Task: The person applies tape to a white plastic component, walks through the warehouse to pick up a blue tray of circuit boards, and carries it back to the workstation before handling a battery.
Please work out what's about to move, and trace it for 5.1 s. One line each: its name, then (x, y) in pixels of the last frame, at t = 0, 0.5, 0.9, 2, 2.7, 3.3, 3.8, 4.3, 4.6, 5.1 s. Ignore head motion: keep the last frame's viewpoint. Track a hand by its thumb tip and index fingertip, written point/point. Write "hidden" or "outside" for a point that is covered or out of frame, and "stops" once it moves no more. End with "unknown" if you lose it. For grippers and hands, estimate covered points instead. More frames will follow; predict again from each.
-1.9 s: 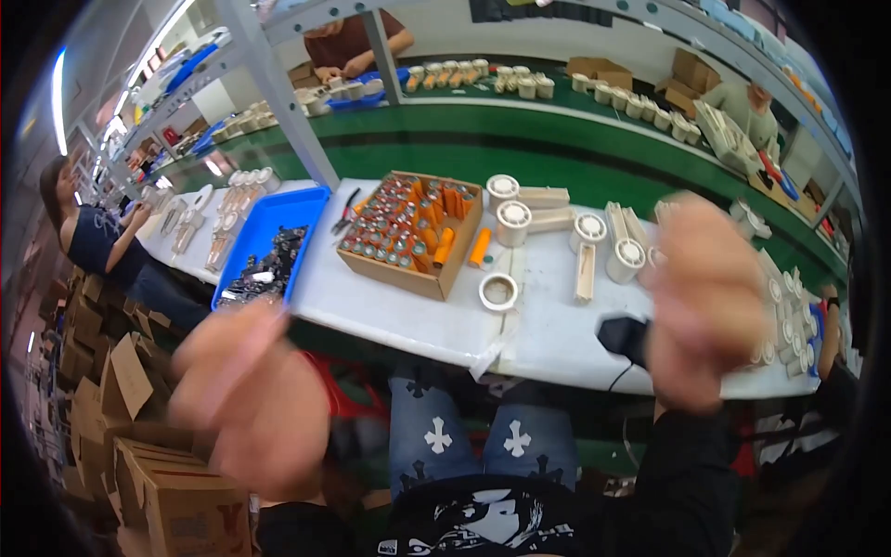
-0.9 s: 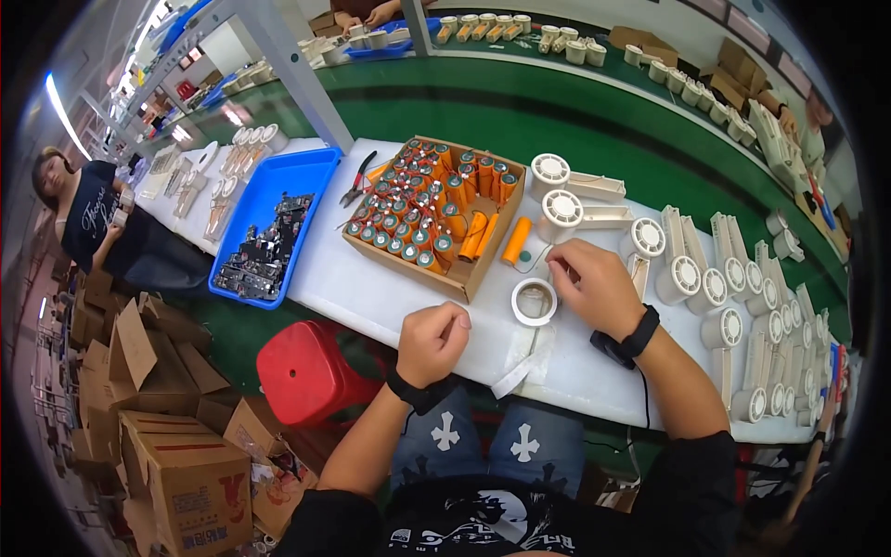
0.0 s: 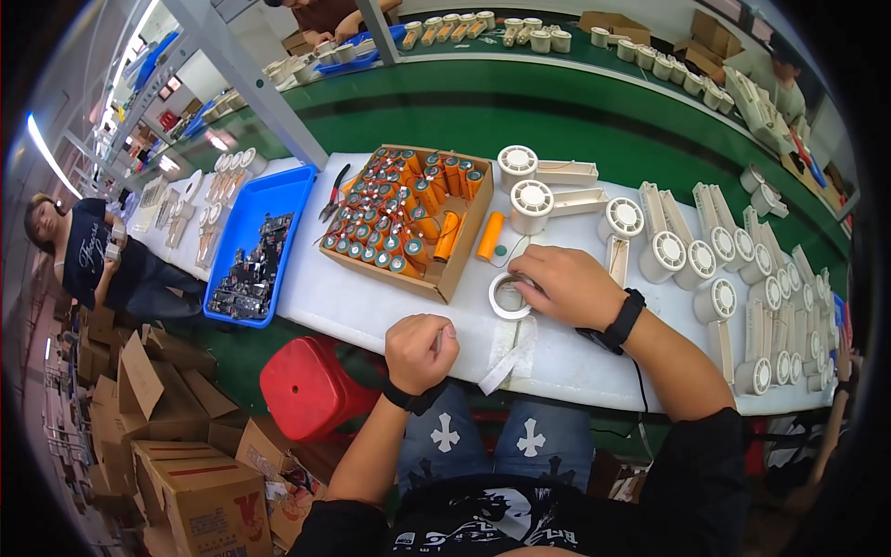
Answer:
white tape roll: (511, 295) (511, 295) (510, 295) (483, 292) (489, 308) (479, 306) stops
left hand: (446, 327)/(445, 334) (444, 324)/(443, 331) (482, 330)/(484, 316) (492, 325)/(487, 307) (479, 337)/(481, 309) (366, 458)/(362, 449) (395, 489)/(392, 487) (378, 399)/(380, 393) (369, 450)/(370, 446) (309, 478)/(312, 475)
right hand: (527, 288)/(523, 274) (522, 290)/(519, 269) (520, 301)/(513, 270) (531, 272)/(536, 266) (524, 282)/(532, 278) (532, 269)/(539, 267) (522, 260)/(524, 263) (558, 276)/(559, 278) (553, 284)/(555, 285) (529, 306)/(553, 303)

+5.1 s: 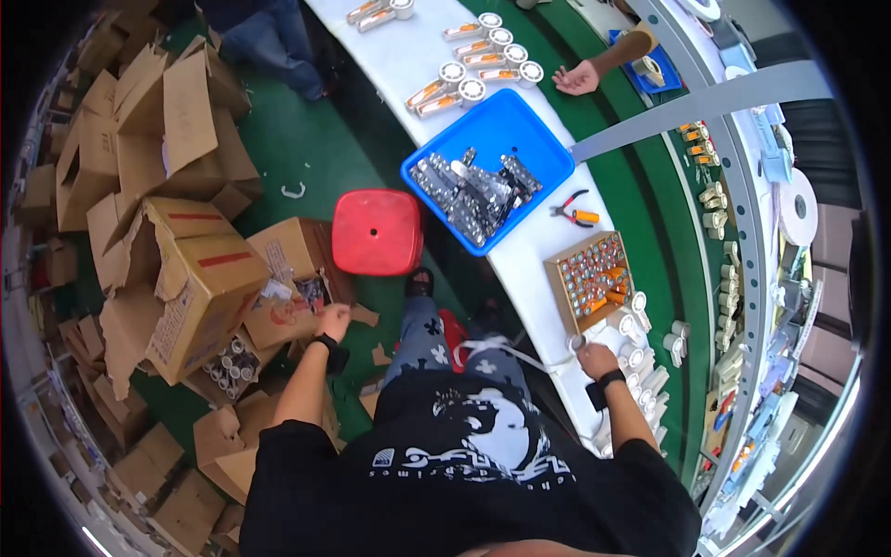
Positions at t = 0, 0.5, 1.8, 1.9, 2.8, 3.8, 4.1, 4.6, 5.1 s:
deep blue tray partly filled with circuit boards: (487, 170) (500, 164) (570, 23) (570, 23) hidden hidden hidden hidden hidden
left hand: (346, 313)/(347, 309) (352, 362)/(353, 359) (385, 429)/(386, 428) (393, 434)/(394, 434) (412, 448)/(419, 447) (359, 520)/(360, 516) (364, 547)/(364, 544) (406, 527)/(410, 524) (411, 517)/(416, 513)
right hand: (583, 353)/(588, 357) (486, 237)/(476, 241) (466, 147)/(451, 148) (464, 166)/(451, 166) (416, 275)/(422, 276) (277, 480)/(265, 483) (280, 475)/(267, 475) (282, 479)/(265, 472) (270, 474)/(265, 469)

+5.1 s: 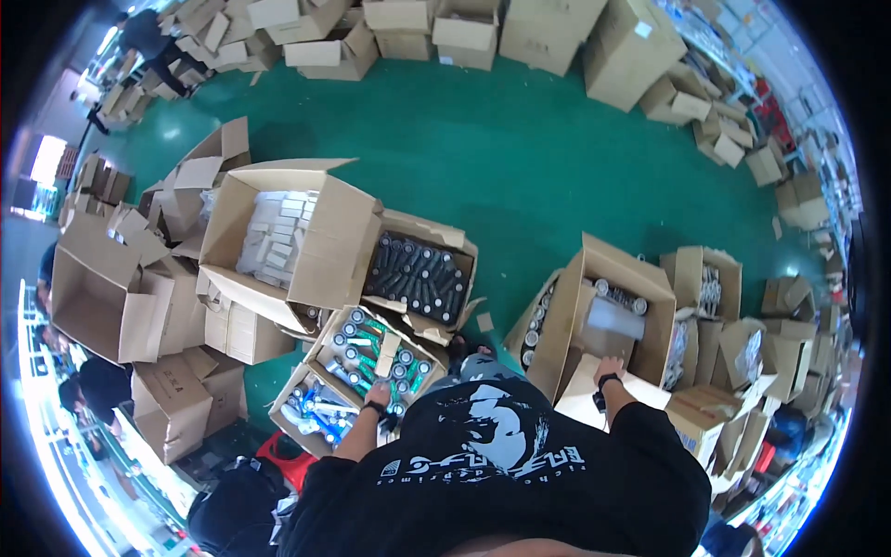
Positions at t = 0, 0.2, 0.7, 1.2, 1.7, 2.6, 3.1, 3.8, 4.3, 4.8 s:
left hand: (393, 385)/(392, 389) (400, 402)/(398, 403) (475, 242)/(467, 245) (497, 142)/(493, 143) (568, 80)/(564, 79) (727, 110)/(724, 110) (777, 161)/(777, 162) (771, 181)/(768, 180) (814, 228)/(812, 228) (807, 226)/(805, 225)
right hand: (604, 374)/(608, 365) (607, 367)/(611, 364) (591, 275)/(597, 275) (614, 258)/(613, 261) (639, 200)/(638, 204) (761, 161)/(759, 162) (753, 212)/(749, 212) (813, 246)/(812, 247) (794, 273)/(792, 276) (826, 286)/(825, 286)

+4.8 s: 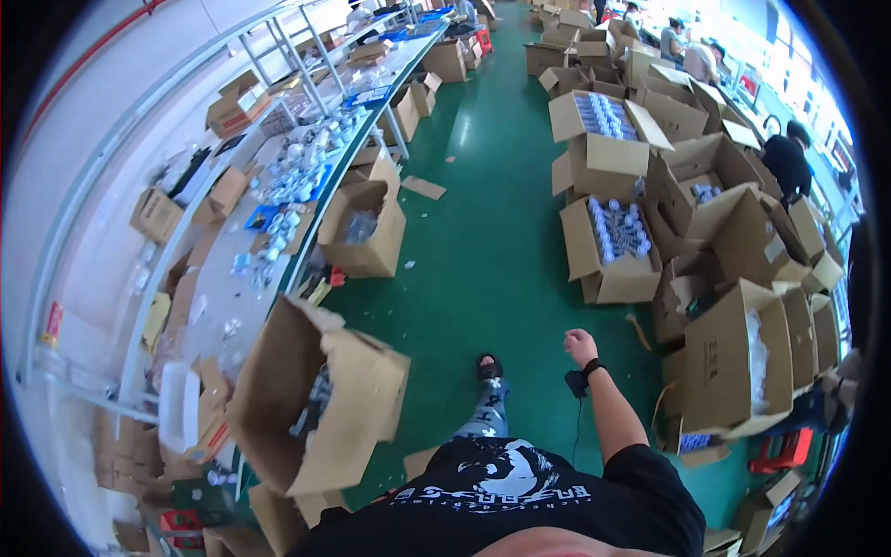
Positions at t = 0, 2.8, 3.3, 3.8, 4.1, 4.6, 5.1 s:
left hand: (400, 486)/(399, 488) (437, 44)/(436, 46) (427, 57)/(427, 59) (426, 51)/(425, 55) (424, 51)/(423, 54) (426, 51)/(426, 54) (430, 48)/(430, 50)

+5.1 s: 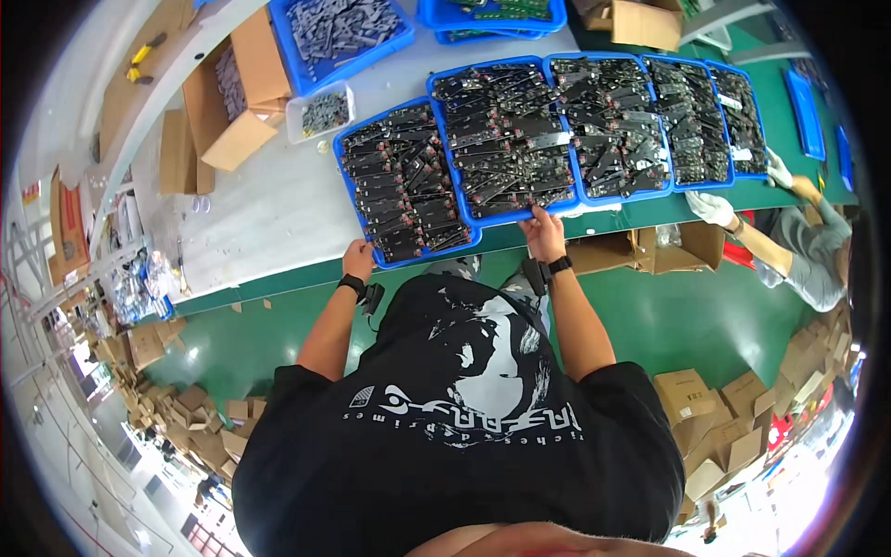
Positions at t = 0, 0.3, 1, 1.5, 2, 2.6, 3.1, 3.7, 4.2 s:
shallow blue tray of black circuit boards: (503, 139) (491, 150) (497, 171) (488, 169) (483, 162) (492, 158) stops
narrow black circuit board: hidden hidden hidden (568, 140) (568, 140) (578, 123) (586, 109) hidden hidden
left hand: (371, 243)/(368, 244) (370, 244)/(368, 244) (428, 193)/(432, 189) (423, 183)/(436, 179) (422, 174)/(435, 180) (437, 171)/(432, 178) (431, 161)/(418, 157) (437, 163)/(426, 156) (435, 162)/(433, 159)
right hand: (536, 208)/(537, 210) (538, 223)/(540, 225) (545, 241)/(544, 238) (538, 242)/(530, 241) (580, 183)/(578, 187) (555, 133)/(555, 134) (581, 119)/(584, 118) (560, 89)/(559, 92) (557, 91)/(559, 95)

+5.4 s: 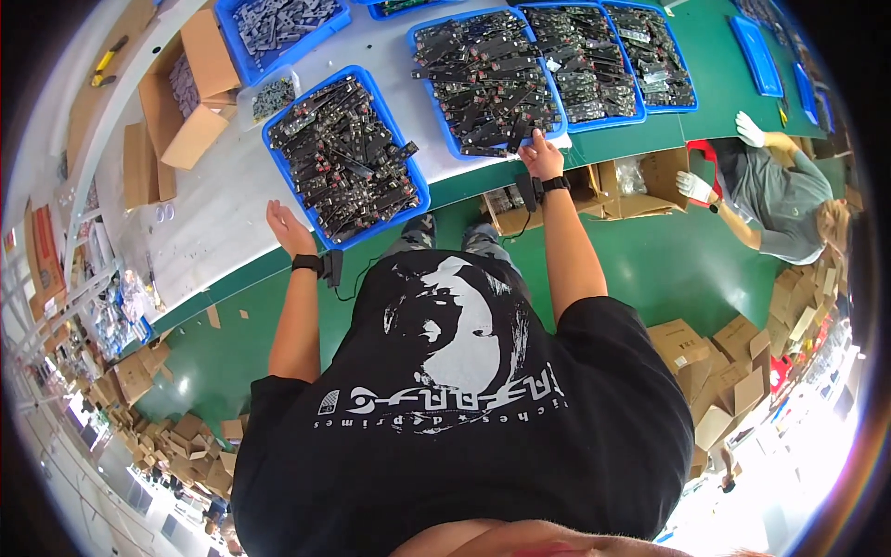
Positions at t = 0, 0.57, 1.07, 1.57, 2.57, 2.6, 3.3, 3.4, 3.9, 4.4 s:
shallow blue tray of black circuit boards: (487, 81) (488, 81) (486, 83) (493, 88) (338, 153) stops
left hand: (280, 207)/(275, 200) (483, 167)/(482, 170) (474, 141)/(473, 141) (483, 153)/(479, 142) (347, 234)/(338, 221) (345, 234)/(336, 221) (342, 245)/(354, 254) (326, 247)/(338, 261) (277, 171)/(306, 164) (270, 173)/(298, 159)
right hand: (538, 131)/(533, 137) (535, 128)/(532, 130) (533, 131)/(530, 133) (543, 143)/(540, 145) (401, 201)/(399, 203) (399, 202)/(397, 205) (399, 212)/(400, 220) (410, 217)/(412, 225) (420, 101)/(425, 110) (400, 94)/(396, 108)

